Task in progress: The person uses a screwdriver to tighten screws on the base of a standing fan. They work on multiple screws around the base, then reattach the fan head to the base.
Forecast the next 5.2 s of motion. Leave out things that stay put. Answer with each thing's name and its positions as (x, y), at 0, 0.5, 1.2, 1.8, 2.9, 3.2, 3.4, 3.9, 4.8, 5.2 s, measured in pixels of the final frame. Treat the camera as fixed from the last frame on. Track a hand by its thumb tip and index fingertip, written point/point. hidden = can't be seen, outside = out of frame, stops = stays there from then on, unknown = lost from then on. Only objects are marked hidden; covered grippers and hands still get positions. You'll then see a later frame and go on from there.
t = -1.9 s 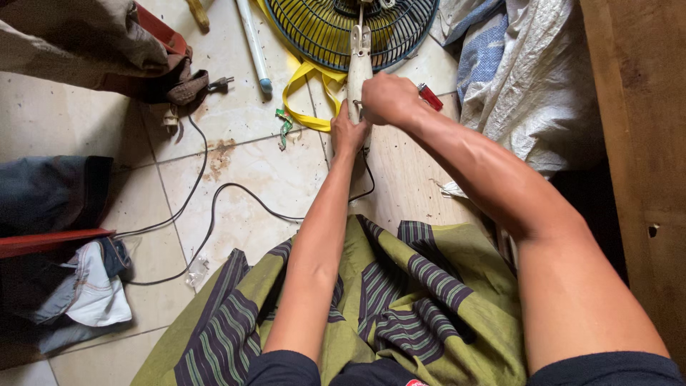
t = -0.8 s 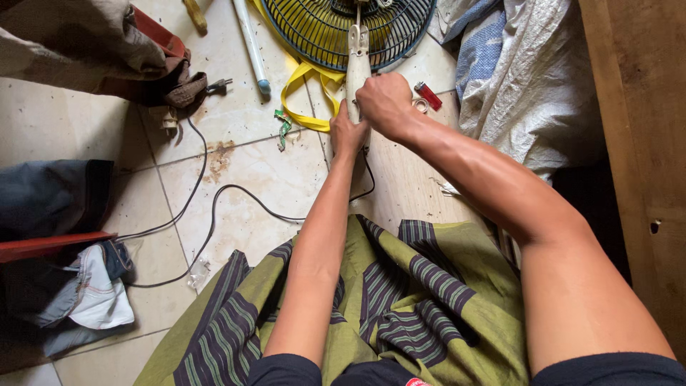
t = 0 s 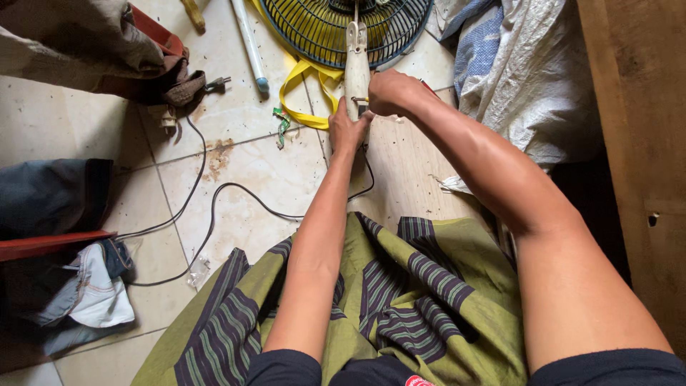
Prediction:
yellow screwdriver with clear handle: (364, 100) (363, 100) (365, 99) (360, 100) (358, 102) (363, 101) (357, 101) (358, 103) (381, 108) (401, 146)
left hand: (373, 114)/(347, 96) (370, 114)/(343, 96) (371, 114)/(341, 96) (364, 114)/(350, 99) (372, 116)/(351, 100) (371, 118)/(350, 103) (368, 113)/(350, 100) (369, 115)/(351, 103) (369, 123)/(347, 107) (376, 130)/(360, 99)
right hand: (374, 111)/(384, 101) (369, 112)/(380, 98) (375, 111)/(390, 110) (379, 107)/(384, 102) (371, 109)/(373, 99) (377, 113)/(381, 101) (374, 104)/(376, 101) (370, 115)/(372, 101) (384, 116)/(390, 108) (364, 84)/(368, 98)

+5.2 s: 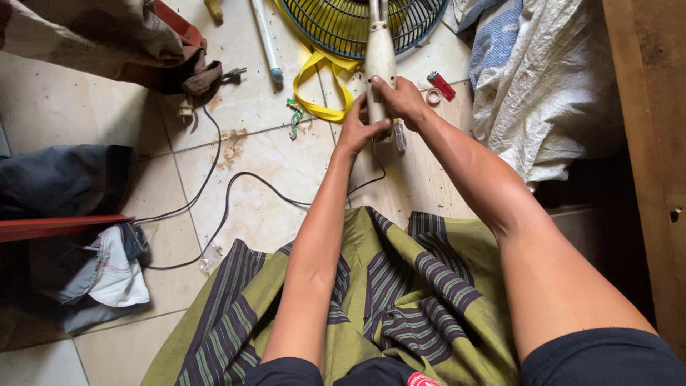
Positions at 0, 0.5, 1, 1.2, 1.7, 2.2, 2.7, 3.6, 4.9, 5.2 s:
cream plastic fan neck housing: (379, 69) (381, 69) (392, 71) (392, 79) (407, 75) (405, 66) (402, 68) (399, 69) (391, 56) (397, 54)
left hand: (387, 124)/(372, 93) (391, 116)/(383, 91) (388, 97)/(392, 100) (393, 92)/(400, 91) (420, 80)/(409, 68) (415, 47)/(396, 50) (408, 38)/(396, 49) (396, 32)/(390, 52) (394, 7)/(394, 25) outside/(392, 29)
right hand: (376, 77)/(380, 92) (379, 67)/(389, 83) (390, 69)/(394, 87) (394, 76)/(394, 97) (404, 29)/(421, 14) outside outside outside outside outside

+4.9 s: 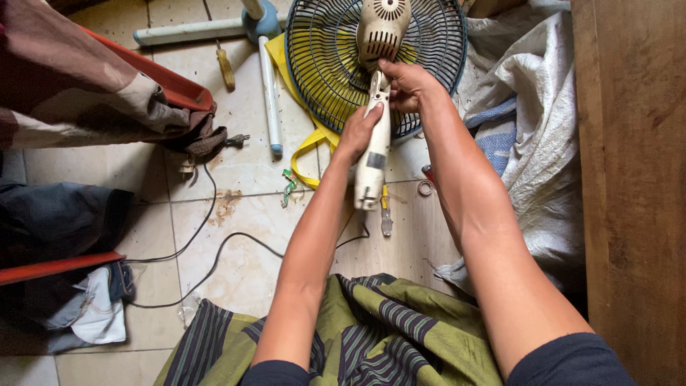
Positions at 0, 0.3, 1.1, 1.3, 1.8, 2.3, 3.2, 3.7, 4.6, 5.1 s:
cream plastic fan neck housing: (374, 143) (381, 140) (376, 157) (374, 159) (369, 159) (369, 161) (367, 160) (366, 159) (368, 161) (371, 158)
left hand: (379, 105)/(380, 114) (382, 95)/(379, 116) (393, 104)/(373, 94) (386, 101)/(368, 94) (378, 99)/(363, 95) (392, 116)/(365, 101) (384, 125)/(365, 97) (381, 122)/(372, 99) (380, 108)/(368, 108) (383, 113)/(369, 113)
right hand: (381, 60)/(382, 71) (381, 59)/(381, 70) (371, 82)/(376, 85) (385, 74)/(386, 85) (399, 107)/(397, 80) (397, 97)/(404, 90) (391, 98)/(395, 80) (388, 106)/(394, 87) (387, 100)/(389, 87) (396, 93)/(392, 82)

